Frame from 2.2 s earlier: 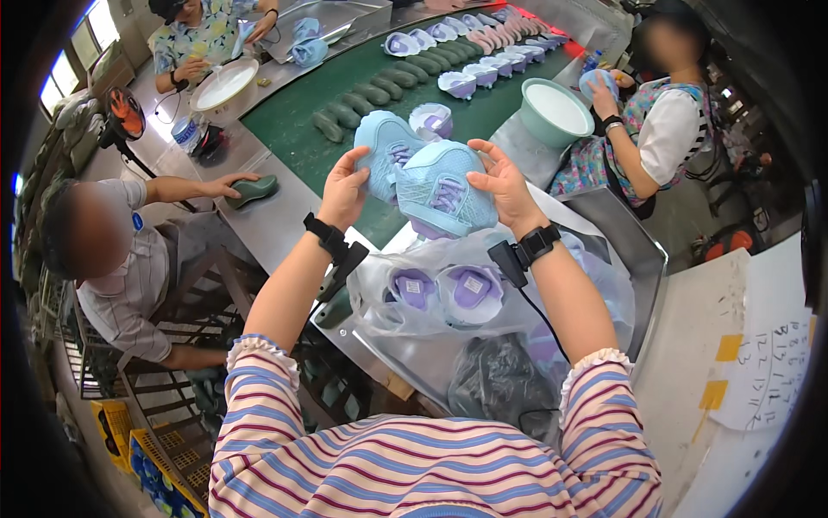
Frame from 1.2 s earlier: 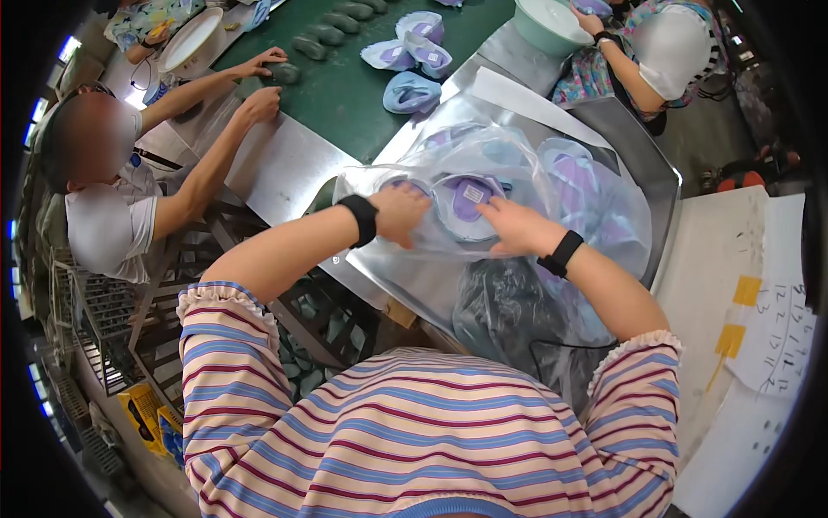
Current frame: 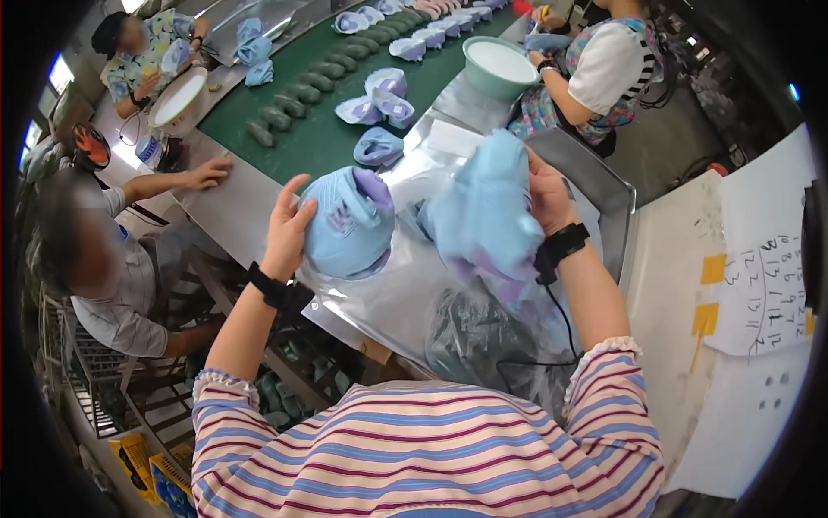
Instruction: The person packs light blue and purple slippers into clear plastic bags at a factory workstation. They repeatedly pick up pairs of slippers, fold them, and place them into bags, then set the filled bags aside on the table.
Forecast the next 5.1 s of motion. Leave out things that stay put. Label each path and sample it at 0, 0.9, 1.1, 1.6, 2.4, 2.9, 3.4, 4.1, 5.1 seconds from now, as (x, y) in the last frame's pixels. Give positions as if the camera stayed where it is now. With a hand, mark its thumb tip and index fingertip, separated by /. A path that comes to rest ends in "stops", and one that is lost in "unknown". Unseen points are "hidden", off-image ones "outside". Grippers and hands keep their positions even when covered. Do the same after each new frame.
light blue and purple slipper upper: (347, 221) (327, 134) (271, 130) (284, 140) (286, 153) (315, 166) (227, 82) hidden hidden
light blue and purple slipper upper: (488, 211) (377, 177) (384, 107) (337, 173) (330, 173) (353, 162) (253, 38) hidden hidden
clear plastic bag: (417, 214) (417, 214) (417, 214) (417, 214) (417, 214) (417, 214) (417, 214) hidden (415, 303)
left hand: (322, 206)/(328, 191) (333, 160)/(327, 144) (271, 147)/(269, 119) (307, 160)/(315, 125) (294, 158)/(300, 155) (332, 171)/(334, 154) (276, 92)/(282, 100) (402, 217)/(415, 186) (386, 202)/(390, 191)
right hand: (515, 170)/(499, 141) (402, 134)/(391, 123) (415, 95)/(417, 87) (363, 138)/(358, 126) (345, 172)/(361, 132) (371, 211)/(371, 163) (439, 257)/(431, 239) (454, 238)/(462, 229) (481, 269)/(491, 265)

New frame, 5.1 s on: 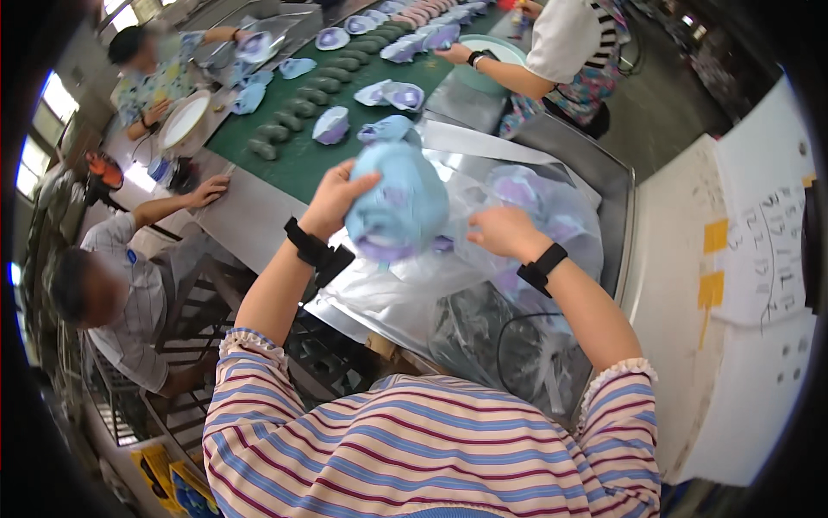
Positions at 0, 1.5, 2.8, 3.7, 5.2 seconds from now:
light blue and purple slipper upper: (395, 201) (371, 181) (255, 362) (244, 386) (275, 409)
light blue and purple slipper upper: hidden hidden (301, 363) (276, 377) (349, 382)
clear plastic bag: (414, 269) (421, 248) (416, 266) (402, 286) hidden
left hand: (378, 174)/(383, 169) (360, 222)/(358, 193) (270, 385)/(276, 376) (258, 413)/(259, 403) (298, 429)/(292, 420)
right hand: (471, 235)/(481, 233) (487, 204)/(473, 190) (445, 215)/(437, 205) (430, 260)/(424, 254) (319, 379)/(314, 381)

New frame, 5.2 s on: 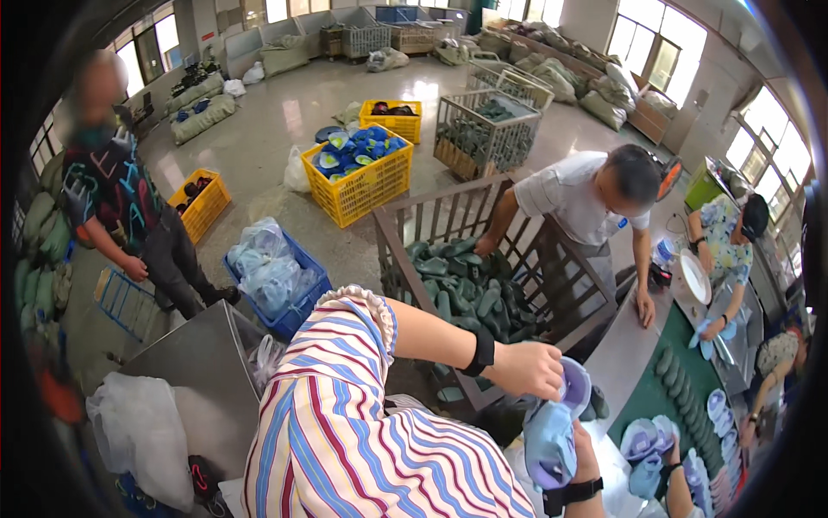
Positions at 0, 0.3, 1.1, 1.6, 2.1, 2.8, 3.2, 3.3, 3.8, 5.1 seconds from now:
light blue and purple slipper upper: (569, 387) (538, 368) (227, 197) (586, 311) (617, 378) (640, 369) (641, 369) (628, 387) (707, 325) hidden
light blue and purple slipper upper: (550, 444) (535, 436) (567, 428) (599, 414) (615, 436) (635, 385) (639, 401) (623, 408) (715, 338) hidden
clear plastic bag: hidden hidden (536, 475) (536, 475) (536, 475) (536, 475) (536, 475) (536, 475) (536, 475) (379, 503)
left hand: (540, 395)/(552, 396) (517, 376)/(527, 375) (270, 182)/(270, 183) (581, 294)/(584, 288) (618, 363)/(624, 361) (640, 381)/(646, 376) (620, 389)/(629, 385) (615, 404)/(618, 401) (694, 359)/(695, 352) outside
right hand: (565, 423)/(555, 413) (554, 436)/(547, 422) (587, 448)/(591, 427) (630, 425)/(628, 403) (642, 446)/(640, 434) (634, 403)/(648, 392) (641, 423)/(652, 412) (622, 418)/(635, 413) (577, 498)/(609, 493) outside

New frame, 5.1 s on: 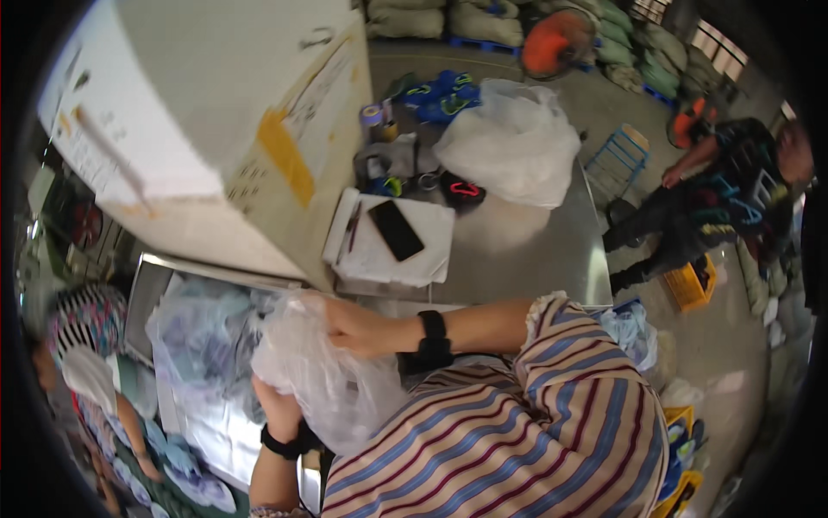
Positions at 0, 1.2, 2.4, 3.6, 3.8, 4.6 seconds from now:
clear plastic bag: (323, 369) (536, 172) hidden hidden hidden hidden
clear plastic bag full of slipper uppers: (207, 330) (207, 330) (224, 330) (251, 367) (247, 403) (215, 369)
large white bag stuffed with plastic bags: (511, 142) (527, 135) (486, 146) stops
left hand: (293, 369)/(270, 344) (483, 66)/(486, 77) (252, 367)/(231, 342) (194, 377)/(185, 371) (175, 400)/(175, 401) (145, 371)/(130, 356)
right hand: (317, 344)/(298, 317) (536, 169)/(531, 159) (269, 349)/(256, 341) (216, 358)/(209, 351) (199, 381)/(191, 372) (190, 364)/(174, 354)

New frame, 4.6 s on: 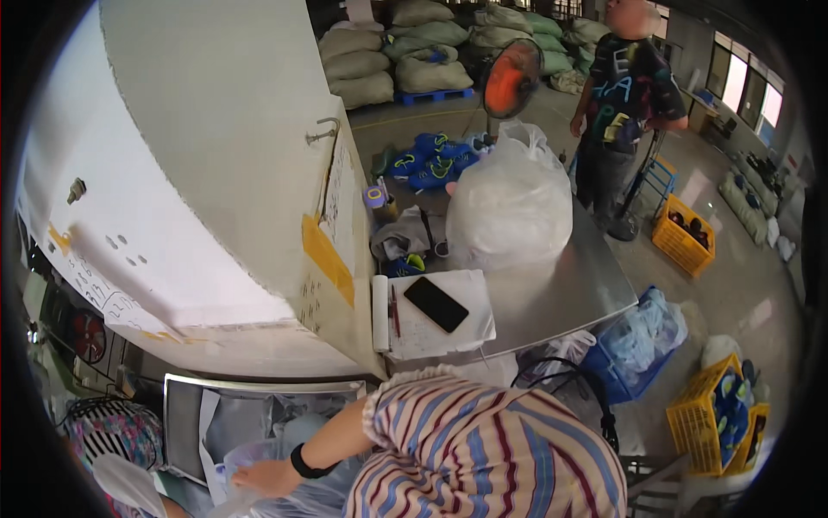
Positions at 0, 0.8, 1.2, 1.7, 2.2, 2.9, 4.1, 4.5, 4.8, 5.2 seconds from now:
clear plastic bag full of slipper uppers: (278, 490) (246, 503) outside outside hidden outside outside stops
left hand: (219, 515)/(194, 501) (253, 512)/(240, 507) outside unknown
right hand: (262, 497)/(241, 490) (181, 477)/(183, 474) (220, 486)/(208, 491) outside outside (270, 514)/(261, 505) outside outside outside outside

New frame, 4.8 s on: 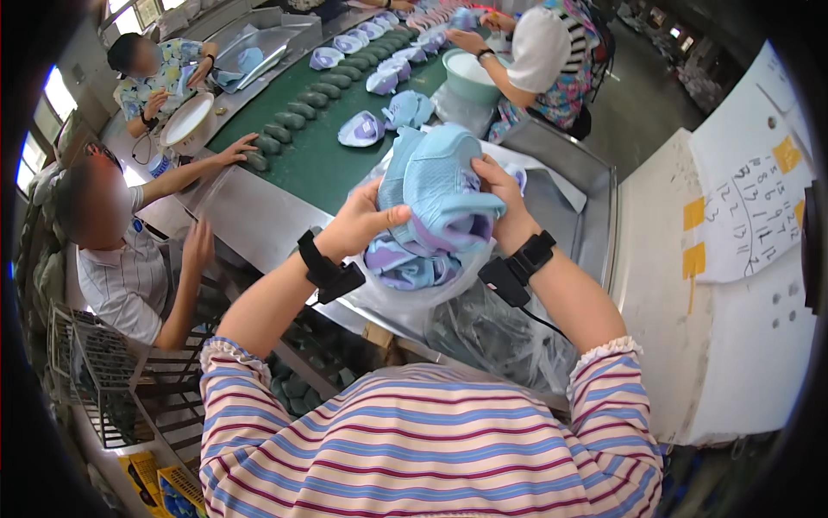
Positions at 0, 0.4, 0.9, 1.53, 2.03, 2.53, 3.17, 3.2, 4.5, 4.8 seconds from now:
light blue and purple slipper upper: (433, 175) (372, 147) (332, 137) (405, 151) (382, 122) (393, 150) (379, 175) (361, 168) hidden hidden
light blue and purple slipper upper: (455, 223) (426, 201) (409, 216) (441, 241) (408, 198) (445, 223) (382, 197) (365, 186) hidden hidden
light blue and purple slipper upper: (424, 198) (424, 198) (424, 198) (424, 198) (424, 198) (424, 198) (424, 198) (424, 198) (433, 213) (419, 192)
left hand: (405, 212)/(411, 181) (351, 171)/(347, 159) (299, 134)/(305, 130) (361, 136)/(357, 162) (340, 130)/(359, 122) (379, 151)/(364, 118) (364, 161)/(362, 164) (346, 149)/(345, 154) (425, 215)/(424, 218) (404, 220)/(415, 208)
right hand: (466, 168)/(457, 150) (470, 201)/(455, 167) (453, 247)/(448, 242) (443, 192)/(439, 168) (455, 211)/(450, 198) (458, 160)/(461, 140) (445, 163)/(448, 146) (459, 173)/(460, 158) (451, 209)/(462, 214) (452, 208)/(449, 187)

